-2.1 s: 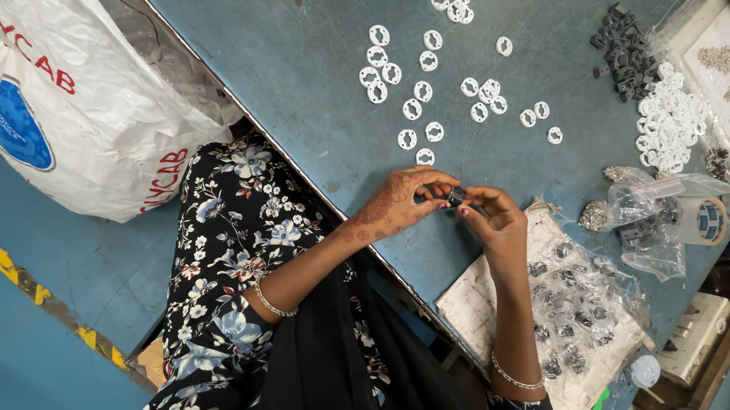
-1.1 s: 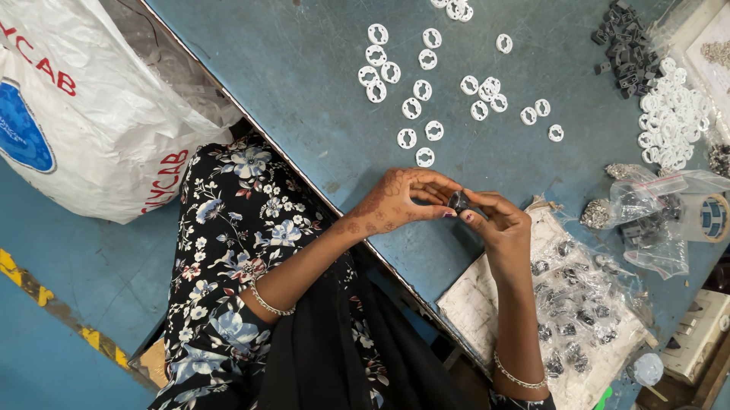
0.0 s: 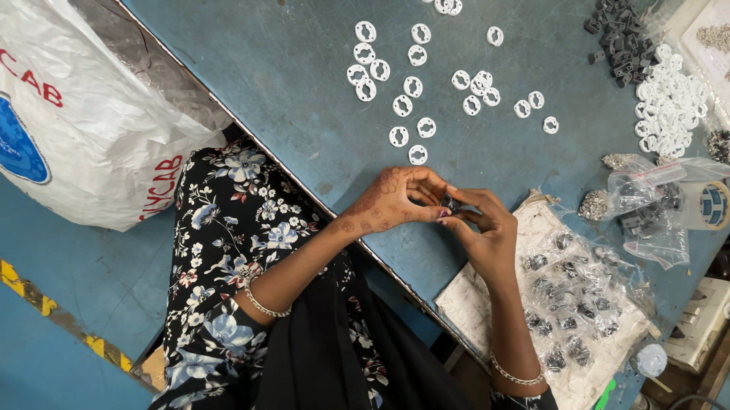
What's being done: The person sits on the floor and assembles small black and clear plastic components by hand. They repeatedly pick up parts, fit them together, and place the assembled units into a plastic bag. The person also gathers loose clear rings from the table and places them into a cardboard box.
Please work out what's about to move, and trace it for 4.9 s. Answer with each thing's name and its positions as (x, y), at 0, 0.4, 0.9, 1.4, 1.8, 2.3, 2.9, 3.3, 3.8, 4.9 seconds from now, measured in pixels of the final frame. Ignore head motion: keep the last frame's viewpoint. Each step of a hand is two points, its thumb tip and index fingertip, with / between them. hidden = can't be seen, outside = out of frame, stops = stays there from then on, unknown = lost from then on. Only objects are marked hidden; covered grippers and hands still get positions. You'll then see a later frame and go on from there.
small black plastic component: (451, 204) (451, 209) (449, 210) (451, 212) (450, 213) (448, 213) (444, 216) (443, 212) (467, 193) outside
small clear plastic cap: (446, 203) (446, 207) (445, 208) (445, 210) (444, 209) (444, 209) (445, 201) (445, 194) (446, 188) outside
left hand: (445, 217)/(446, 194) (443, 222)/(445, 201) (443, 225)/(443, 201) (440, 223)/(442, 203) (439, 224)/(445, 204) (441, 227)/(442, 205) (436, 229)/(440, 204) (446, 229)/(436, 206) (455, 177)/(455, 182) outside
right hand: (442, 218)/(450, 191) (441, 224)/(450, 196) (442, 224)/(450, 198) (441, 228)/(450, 200) (443, 227)/(453, 208) (442, 229)/(450, 207) (434, 230)/(443, 207) (434, 226)/(442, 204) (457, 204)/(472, 182) outside

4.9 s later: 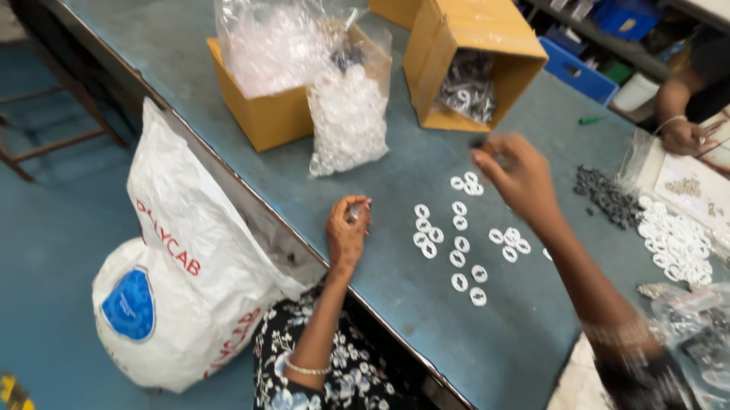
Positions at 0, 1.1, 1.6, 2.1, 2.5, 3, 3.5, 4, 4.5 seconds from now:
left hand: (369, 203)/(365, 202) (356, 49)/(349, 41) (439, 233)/(412, 180) (475, 264)/(447, 208) (467, 226)/(449, 187) (455, 209)/(454, 193) (457, 209)/(455, 191) (449, 199)/(445, 189) (401, 176)/(402, 170)
right hand: (479, 161)/(488, 154) (570, 282)/(568, 264) (535, 248)/(557, 235) (493, 193)/(501, 174) (479, 211)/(469, 196) (501, 236)/(504, 226) (481, 206)/(479, 195) (476, 203)/(474, 195) (466, 194)/(461, 184)

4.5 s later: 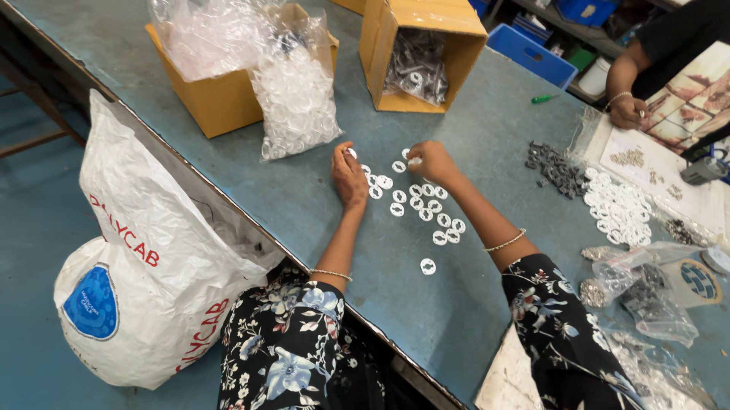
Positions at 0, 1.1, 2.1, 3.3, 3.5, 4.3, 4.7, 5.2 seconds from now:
handful of white plastic rings: (351, 154) (347, 162) (335, 185) stops
stack of white plastic rings: hidden hidden hidden (373, 172) (371, 174) (401, 187) stops
left hand: (345, 149)/(347, 144) (325, 150)/(344, 145) (328, 156)/(330, 174) stops
right hand: (413, 166)/(409, 158) (396, 168)/(390, 159) (378, 163)/(372, 155) (370, 179)/(366, 167) (369, 178)/(364, 169) (400, 195)/(392, 185) (401, 197)/(391, 189) (401, 201)/(394, 191)

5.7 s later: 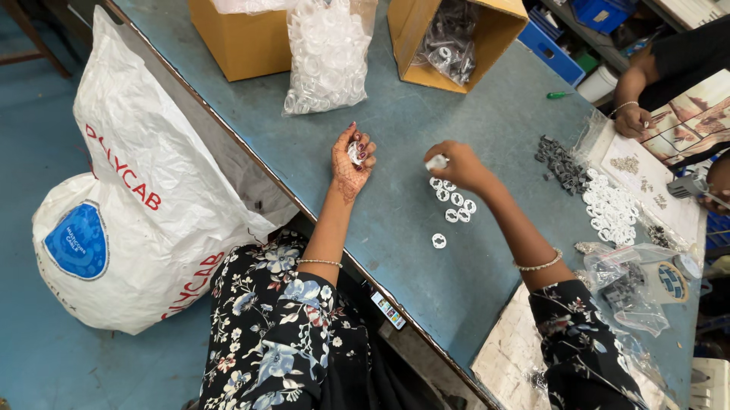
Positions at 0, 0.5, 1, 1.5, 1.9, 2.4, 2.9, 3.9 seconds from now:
handful of white plastic rings: (356, 153) (355, 152) (358, 154) (371, 156) stops
stack of white plastic rings: (437, 163) (436, 163) (458, 140) (444, 149) (395, 143) hidden hidden hidden
stack of white plastic rings: hidden hidden hidden hidden hidden (456, 170) (462, 176) (437, 181)
left hand: (353, 124)/(354, 139) (353, 124)/(353, 139) (355, 126)/(356, 141) (364, 130)/(389, 130) (368, 133)/(393, 137) (381, 138)/(387, 140) (380, 137)/(384, 137) (377, 137)/(382, 137)
right hand: (432, 173)/(427, 161) (432, 173)/(428, 161) (454, 152)/(449, 140) (440, 157)/(437, 146) (394, 153)/(386, 139) (459, 175)/(450, 164) (460, 182)/(455, 170) (436, 185)/(432, 174)

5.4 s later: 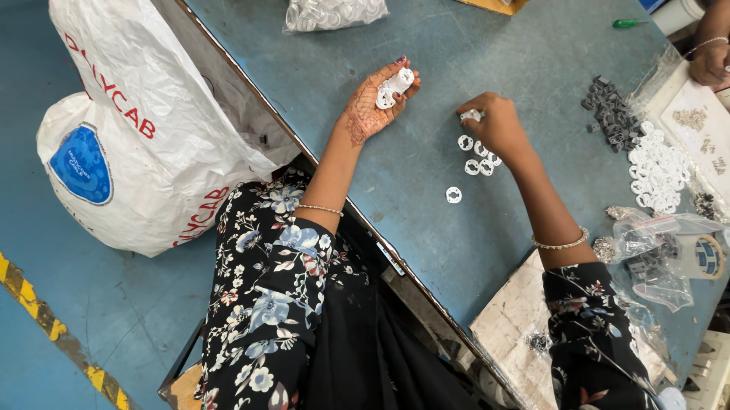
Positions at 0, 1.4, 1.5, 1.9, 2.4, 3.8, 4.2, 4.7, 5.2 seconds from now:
handful of white plastic rings: (394, 88) (392, 88) (392, 88) (392, 88) (393, 88) (434, 115) (453, 124) (451, 121) (447, 126)
stack of white plastic rings: (471, 115) (503, 141) (501, 147) (500, 152) (496, 159) (478, 150) hidden hidden hidden
left hand: (396, 65)/(404, 65) (394, 65)/(402, 65) (394, 65)/(402, 65) (395, 63)/(402, 65) (395, 64)/(403, 64) (434, 82)/(450, 90) (451, 98)/(469, 103) (457, 96)/(471, 101) (456, 103)/(470, 108)
right hand: (464, 124)/(460, 110) (492, 148)/(492, 136) (492, 151)/(493, 140) (489, 161)/(488, 148) (483, 168)/(483, 151) (463, 164)/(464, 145) (457, 150)/(459, 131) (380, 263)/(386, 252) (390, 229)/(398, 220)

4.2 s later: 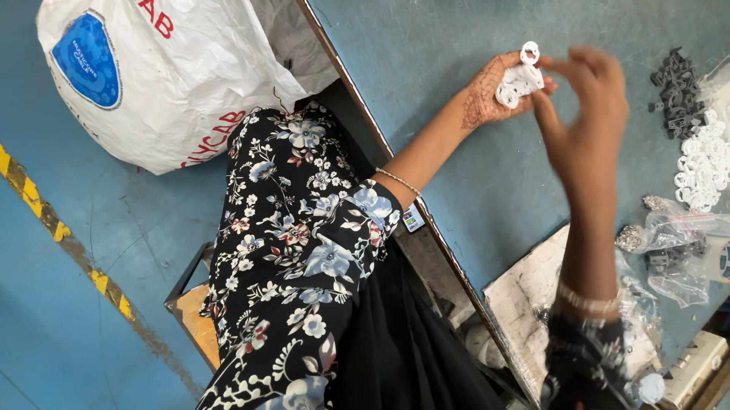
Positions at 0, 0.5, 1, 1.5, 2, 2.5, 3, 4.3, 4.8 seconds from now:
handful of white plastic rings: (519, 83) (519, 78) (515, 83) (517, 80) (515, 79) (519, 78) (488, 64) hidden hidden
left hand: (527, 50)/(545, 61) (537, 49)/(550, 58) (534, 57)/(548, 66) (536, 53)/(552, 64) (535, 50)/(552, 61) (531, 50)/(550, 59) (492, 32)/(484, 52) unknown
right hand: (536, 107)/(549, 85) (401, 217)/(408, 208) (415, 185)/(425, 178) (412, 179)/(422, 172) (414, 188)/(425, 181) (476, 294)/(455, 279) (500, 92)/(511, 62) (496, 55)/(507, 55) unknown

